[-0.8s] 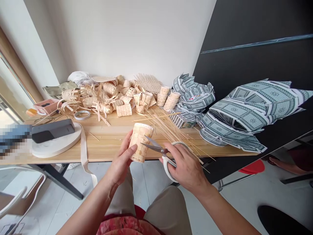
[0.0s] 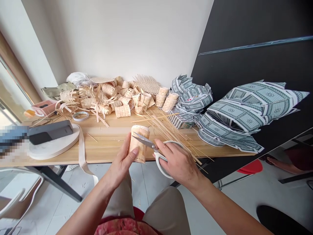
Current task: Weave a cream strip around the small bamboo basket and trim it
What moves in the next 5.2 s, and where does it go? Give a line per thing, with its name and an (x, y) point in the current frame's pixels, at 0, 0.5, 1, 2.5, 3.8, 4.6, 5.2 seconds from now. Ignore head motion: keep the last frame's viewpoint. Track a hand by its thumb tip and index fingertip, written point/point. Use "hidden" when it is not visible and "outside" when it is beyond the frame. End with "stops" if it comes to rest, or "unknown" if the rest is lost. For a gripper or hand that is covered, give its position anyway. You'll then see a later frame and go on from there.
small woven bamboo basket: (139, 144) (137, 141) (136, 141) (129, 142) (135, 146) (134, 146) (137, 149)
white-handled scissors: (156, 148) (166, 147) (167, 147) (156, 162) (154, 152) (157, 153) (158, 148)
left hand: (136, 147)/(130, 133) (130, 143)/(129, 131) (132, 145)/(127, 130) (133, 144)/(125, 129) (136, 147)/(137, 136) (134, 147)/(134, 134) (134, 148)/(140, 141)
right hand: (157, 151)/(155, 141) (165, 151)/(165, 142) (169, 151)/(167, 142) (156, 166)/(154, 156) (161, 154)/(156, 145) (159, 155)/(157, 145) (161, 152)/(158, 142)

